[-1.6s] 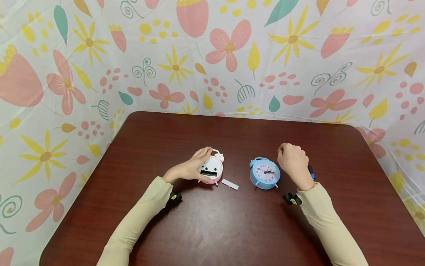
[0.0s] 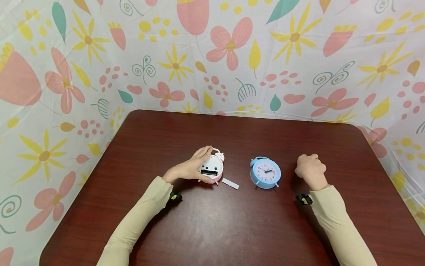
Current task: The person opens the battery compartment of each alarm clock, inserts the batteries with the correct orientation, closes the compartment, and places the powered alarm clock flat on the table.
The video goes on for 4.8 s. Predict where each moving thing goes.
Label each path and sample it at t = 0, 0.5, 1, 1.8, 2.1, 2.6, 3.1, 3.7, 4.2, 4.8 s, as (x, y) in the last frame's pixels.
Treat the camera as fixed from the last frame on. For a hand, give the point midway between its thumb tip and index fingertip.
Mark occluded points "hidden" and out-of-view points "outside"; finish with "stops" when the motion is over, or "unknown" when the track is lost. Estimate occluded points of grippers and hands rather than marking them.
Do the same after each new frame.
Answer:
black and gold battery: hidden hidden hidden (291, 155) (291, 150) (289, 144) (285, 142) (274, 148) (265, 153) (250, 161)
right hand: (309, 166) (307, 172) (303, 168) (298, 157) (298, 150) (295, 144) (291, 143) (280, 148) (269, 152) (253, 160)

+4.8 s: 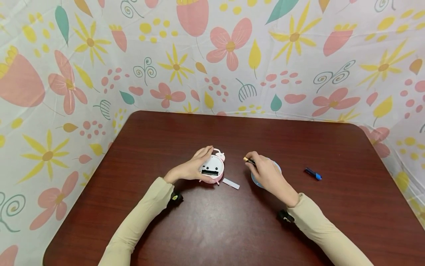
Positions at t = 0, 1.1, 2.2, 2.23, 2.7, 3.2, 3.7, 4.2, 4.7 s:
black and gold battery: (250, 161) (227, 171) (217, 172) (217, 172) (216, 172) (216, 172) (216, 172) (211, 173) (210, 172)
right hand: (253, 160) (232, 169) (222, 170) (222, 170) (224, 171) (225, 172) (225, 172) (224, 173) (222, 171)

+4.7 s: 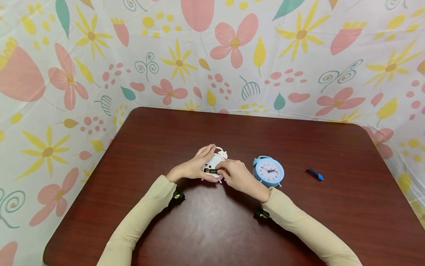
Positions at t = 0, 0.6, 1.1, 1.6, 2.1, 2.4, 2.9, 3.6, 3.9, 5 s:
right hand: (224, 170) (222, 172) (222, 170) (226, 169) (226, 168) (226, 169) (226, 169) (237, 172) (239, 186) (241, 177)

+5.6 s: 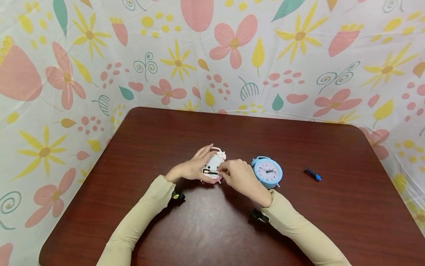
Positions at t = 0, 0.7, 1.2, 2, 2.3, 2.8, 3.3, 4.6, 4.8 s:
white battery cover: (216, 173) (209, 171) (207, 170) (207, 170) (207, 170) (207, 170) (207, 171) (210, 173) (210, 172)

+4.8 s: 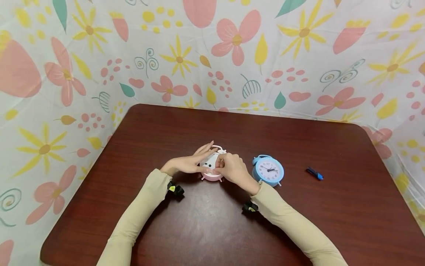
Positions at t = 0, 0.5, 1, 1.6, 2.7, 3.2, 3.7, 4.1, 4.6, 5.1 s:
pink alarm clock: (212, 166) (212, 166) (212, 166) (212, 166) (217, 167) (217, 167) (217, 163) (214, 159) (217, 157) (216, 156)
white battery cover: (211, 171) (212, 171) (212, 171) (213, 172) (215, 172) (214, 173) (214, 169) (211, 165) (212, 162) (213, 159)
right hand: (222, 171) (223, 166) (225, 158) (226, 160) (226, 164) (226, 166) (229, 160) (230, 161) (227, 158) (226, 158)

